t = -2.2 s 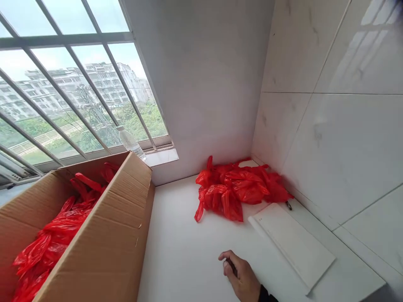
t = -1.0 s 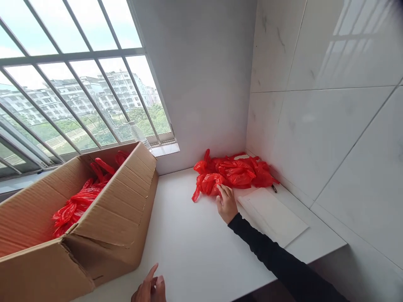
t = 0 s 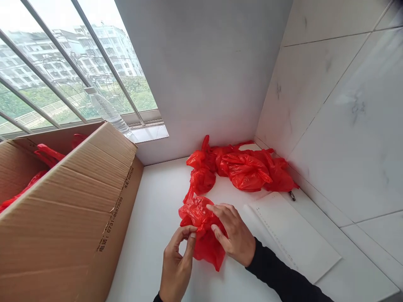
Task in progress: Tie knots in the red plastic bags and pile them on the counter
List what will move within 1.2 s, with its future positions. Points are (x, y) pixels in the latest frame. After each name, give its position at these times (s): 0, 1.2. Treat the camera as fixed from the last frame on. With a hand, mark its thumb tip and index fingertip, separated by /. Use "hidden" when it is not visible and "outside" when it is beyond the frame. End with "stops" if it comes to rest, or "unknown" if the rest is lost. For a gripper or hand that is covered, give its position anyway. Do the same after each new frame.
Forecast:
red plastic bag: (203, 228) (189, 261)
left hand: (195, 234)/(197, 227) (185, 264)/(184, 251)
right hand: (217, 227)/(208, 211) (198, 255)/(191, 251)

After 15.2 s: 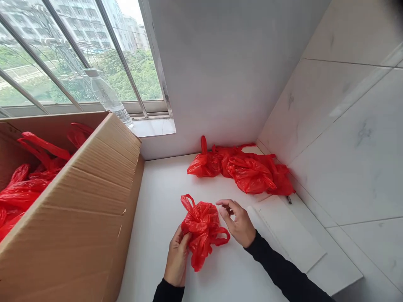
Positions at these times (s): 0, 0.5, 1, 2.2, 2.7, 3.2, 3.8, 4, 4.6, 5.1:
red plastic bag: (201, 228) (198, 248) (206, 249) (207, 247) (210, 245) (203, 246) (203, 239) (204, 237) stops
left hand: (195, 230)/(193, 219) (184, 239)/(190, 227) (194, 237)/(198, 227) (198, 243)/(201, 232) (202, 239)/(207, 236) (194, 237)/(197, 227) (192, 239)/(193, 228) (203, 245)/(196, 228) (206, 244)/(205, 235) (208, 249)/(200, 232)
right hand: (221, 210)/(216, 207) (208, 223)/(202, 219) (215, 227)/(208, 227) (214, 239)/(212, 236) (219, 226)/(216, 237) (215, 240)/(205, 233) (217, 238)/(211, 224) (218, 229)/(210, 225) (214, 238)/(208, 230) (215, 235)/(210, 230)

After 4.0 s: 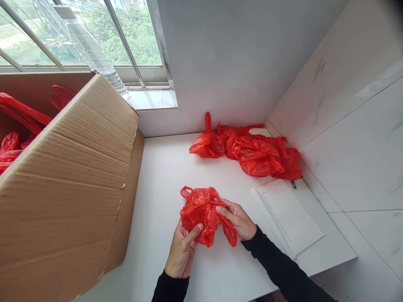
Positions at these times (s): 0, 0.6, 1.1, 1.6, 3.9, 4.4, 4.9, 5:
left hand: (202, 221)/(195, 205) (205, 220)/(204, 212) (207, 225)/(199, 209) (187, 204)/(185, 201) unknown
right hand: (218, 207)/(210, 203) (213, 215)/(208, 208) (215, 213)/(210, 208) (218, 221)/(212, 213) unknown

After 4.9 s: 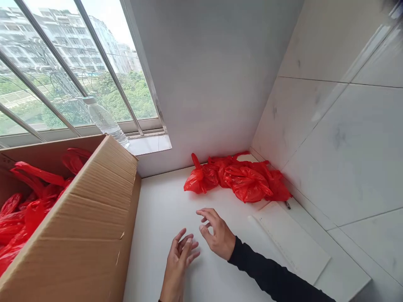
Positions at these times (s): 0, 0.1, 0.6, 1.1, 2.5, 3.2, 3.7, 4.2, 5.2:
red plastic bag: (201, 179) (201, 179) (195, 209) (188, 261) (195, 255) (199, 258) (201, 262) (200, 262) (203, 253)
left hand: (192, 236)/(187, 230) (195, 231)/(191, 225) (193, 232)/(197, 238) (206, 276)/(204, 286) (177, 277)/(172, 266) (192, 265)/(192, 251) (198, 264)/(197, 251) (201, 267)/(198, 254) (200, 262)/(201, 248)
right hand: (204, 224)/(197, 211) (206, 210)/(201, 199) (198, 258)/(185, 256) (181, 237)/(182, 231) unknown

